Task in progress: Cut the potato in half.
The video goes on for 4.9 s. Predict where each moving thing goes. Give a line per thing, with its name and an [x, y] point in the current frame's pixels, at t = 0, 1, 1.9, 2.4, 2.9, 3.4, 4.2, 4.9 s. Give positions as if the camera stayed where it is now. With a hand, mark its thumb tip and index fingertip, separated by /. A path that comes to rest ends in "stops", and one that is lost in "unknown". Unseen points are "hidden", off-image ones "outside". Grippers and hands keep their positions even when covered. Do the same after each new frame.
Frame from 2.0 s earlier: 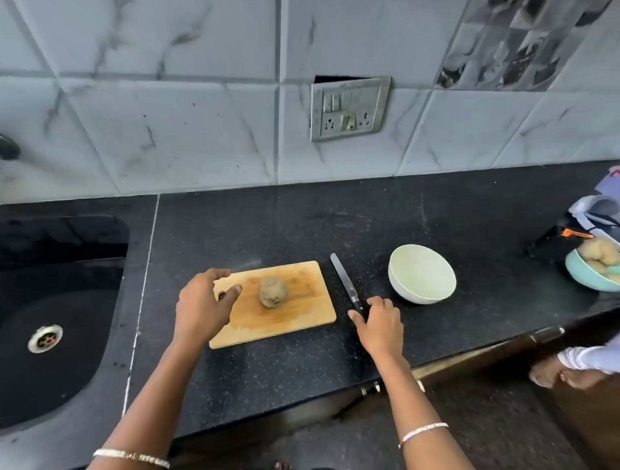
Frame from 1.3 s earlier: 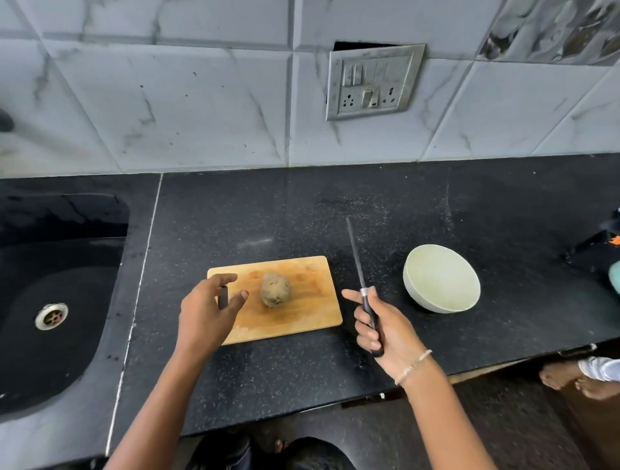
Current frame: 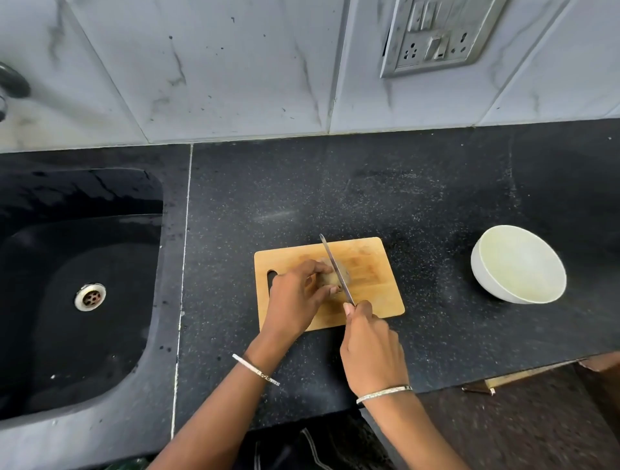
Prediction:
kitchen knife with black handle: [346, 290] [338, 283] [339, 291] [339, 289] [341, 303] [349, 282] [373, 258] [361, 266]
brown potato: [333, 277] [334, 275] [334, 271] [335, 268] [331, 271] [319, 276] [318, 271] [325, 277]
light brown potato half: hidden hidden hidden hidden hidden [335, 268] [349, 266] [374, 255]
left hand: [335, 288]/[330, 270] [330, 283]/[328, 273] [329, 285]/[328, 272] [333, 281]/[329, 268] [322, 284]/[319, 269] [319, 292]/[315, 271] [333, 287]/[321, 252] [322, 278]/[327, 249]
right hand: [346, 305]/[353, 315] [334, 304]/[344, 317] [343, 301]/[348, 307] [338, 303]/[347, 306] [339, 313]/[348, 316] [349, 297]/[351, 320] [350, 268]/[356, 275] [372, 281]/[387, 251]

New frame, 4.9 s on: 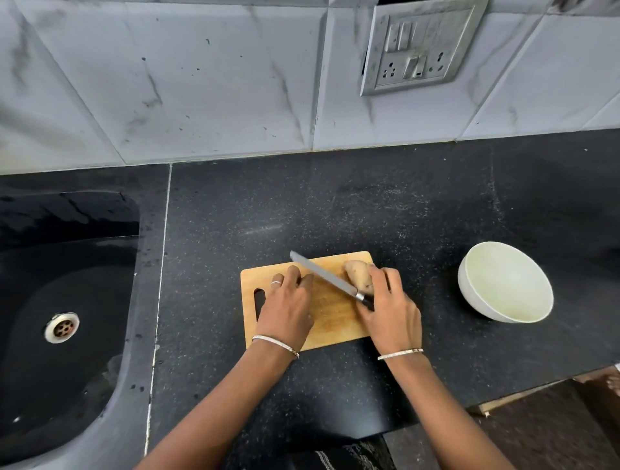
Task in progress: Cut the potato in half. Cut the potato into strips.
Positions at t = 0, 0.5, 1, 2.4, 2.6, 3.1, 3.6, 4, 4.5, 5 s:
kitchen knife with black handle: [347, 288] [377, 276] [342, 322] [338, 329] [339, 328] [358, 371] [343, 329] [340, 324] [330, 312] [331, 321]
left hand: [305, 303]/[311, 272] [330, 324]/[318, 282] [323, 317]/[320, 297] [325, 315]/[322, 294] [320, 313]/[342, 297] [322, 314]/[337, 306] [322, 323]/[319, 298] [321, 318]/[319, 299] [318, 317]/[318, 297] [319, 311]/[334, 299]
right hand: [359, 303]/[373, 272] [369, 289]/[369, 302] [347, 332]/[345, 344] [339, 339]/[344, 345] [339, 339]/[346, 342] [359, 383]/[362, 402] [347, 340]/[351, 357] [343, 335]/[347, 352] [329, 326]/[336, 332] [332, 336]/[338, 336]

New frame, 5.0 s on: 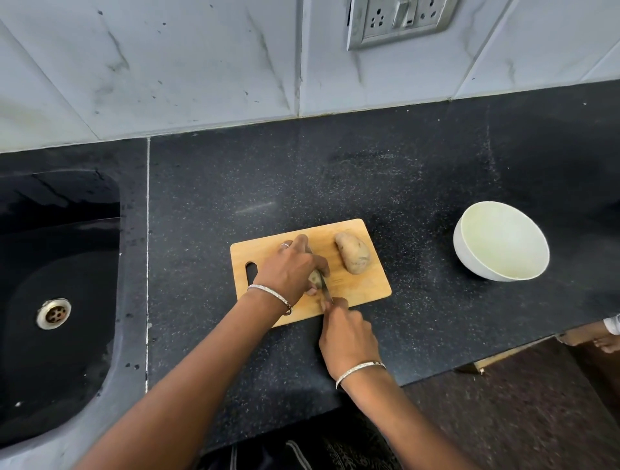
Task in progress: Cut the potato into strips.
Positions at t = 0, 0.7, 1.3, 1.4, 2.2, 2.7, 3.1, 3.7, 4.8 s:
kitchen knife with black handle: [325, 290] [344, 300] [325, 287] [325, 287] [325, 290] [325, 293] [345, 320] [331, 301] [342, 313]
left hand: [313, 281]/[328, 268] [314, 289]/[318, 244] [308, 288]/[314, 253] [309, 288]/[312, 252] [313, 286]/[322, 255] [316, 285]/[322, 264] [316, 289]/[322, 259] [317, 290]/[328, 269] [312, 293]/[303, 255]
right hand: [327, 304]/[334, 304] [348, 314]/[353, 329] [325, 298]/[333, 304] [325, 298]/[334, 305] [325, 302]/[332, 311] [323, 305]/[333, 309] [349, 335]/[354, 347] [330, 311]/[338, 321] [342, 328]/[348, 344]

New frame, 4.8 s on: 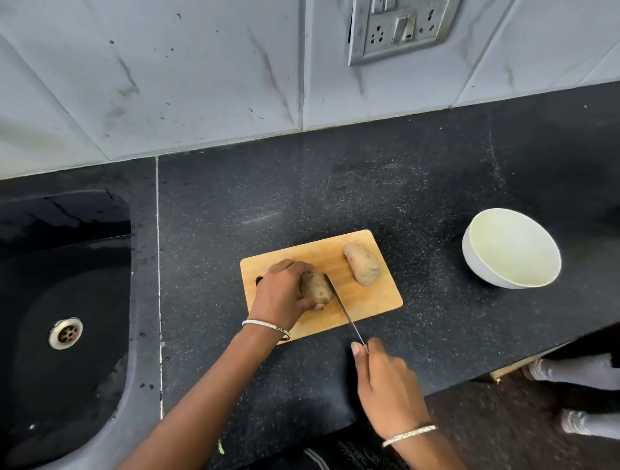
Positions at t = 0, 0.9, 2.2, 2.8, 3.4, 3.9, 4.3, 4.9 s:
kitchen knife with black handle: [355, 327] [337, 308] [332, 313] [360, 352] [333, 307] [328, 303] [328, 303] [363, 348]
left hand: [323, 306]/[312, 268] [324, 303]/[317, 280] [320, 298]/[330, 276] [320, 298]/[329, 273] [319, 302]/[311, 285] [315, 296]/[324, 260] [311, 285]/[327, 268] [316, 298]/[314, 272]
right hand: [355, 342]/[361, 358] [340, 320]/[346, 340] [331, 323]/[344, 324] [368, 366]/[376, 380] [335, 320]/[344, 330] [330, 317]/[340, 317] [325, 312]/[336, 315] [369, 365]/[376, 381]

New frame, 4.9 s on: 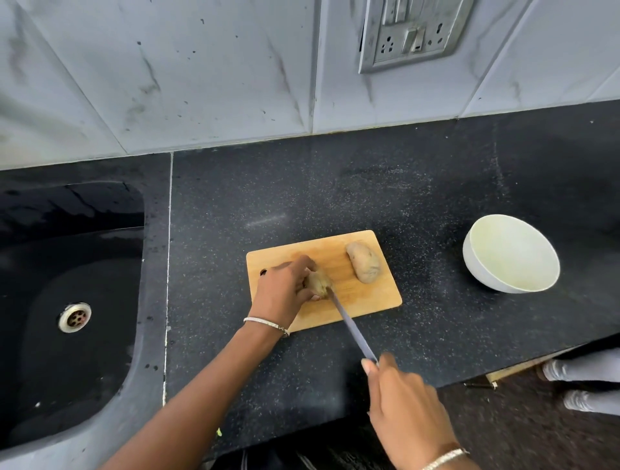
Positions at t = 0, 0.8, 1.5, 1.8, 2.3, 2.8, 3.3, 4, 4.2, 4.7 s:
kitchen knife with black handle: [360, 339] [332, 301] [329, 298] [323, 295] [325, 303] [348, 343] [331, 311] [321, 301] [320, 303] [335, 327]
left hand: [318, 292]/[317, 267] [318, 292]/[312, 284] [314, 287]/[311, 282] [313, 290]/[308, 284] [315, 284]/[313, 265] [315, 294]/[304, 280] [313, 292]/[308, 280] [310, 292]/[308, 286] stops
right hand: [365, 354]/[372, 372] [332, 312]/[343, 318] [328, 307]/[337, 310] [321, 303]/[331, 305] [323, 310]/[334, 312] [349, 356]/[359, 363] [330, 322]/[341, 324] [320, 311]/[329, 313] [319, 312]/[330, 314] [338, 343]/[346, 351]

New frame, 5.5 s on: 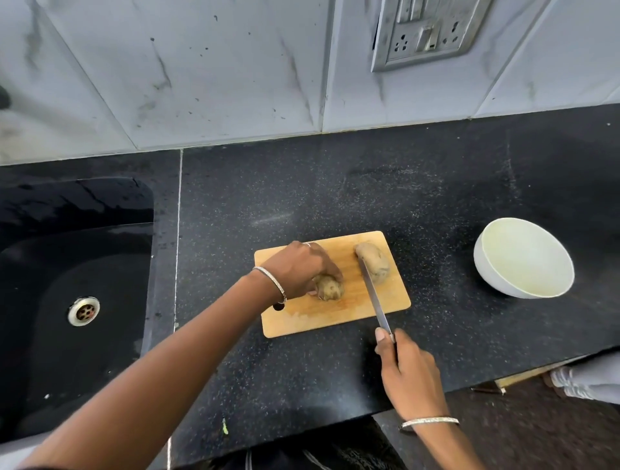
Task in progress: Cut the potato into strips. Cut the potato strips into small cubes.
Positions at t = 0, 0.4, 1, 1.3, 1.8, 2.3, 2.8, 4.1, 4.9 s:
kitchen knife with black handle: [380, 313] [374, 306] [359, 300] [346, 298] [346, 292] [342, 289] [341, 297] [369, 314] [362, 300]
left hand: [318, 281]/[342, 276] [332, 293]/[330, 270] [331, 279]/[322, 253] [330, 281]/[333, 266] [332, 275]/[330, 262] [331, 273]/[329, 263] [330, 271]/[328, 260] [318, 281]/[333, 267] [327, 280]/[331, 260]
right hand: [381, 331]/[381, 349] [377, 318]/[377, 339] [362, 312]/[359, 328] [348, 307]/[345, 326] [350, 301]/[347, 324] [344, 301]/[347, 323] [342, 306]/[346, 320] [374, 333]/[370, 352] [367, 313]/[370, 333]

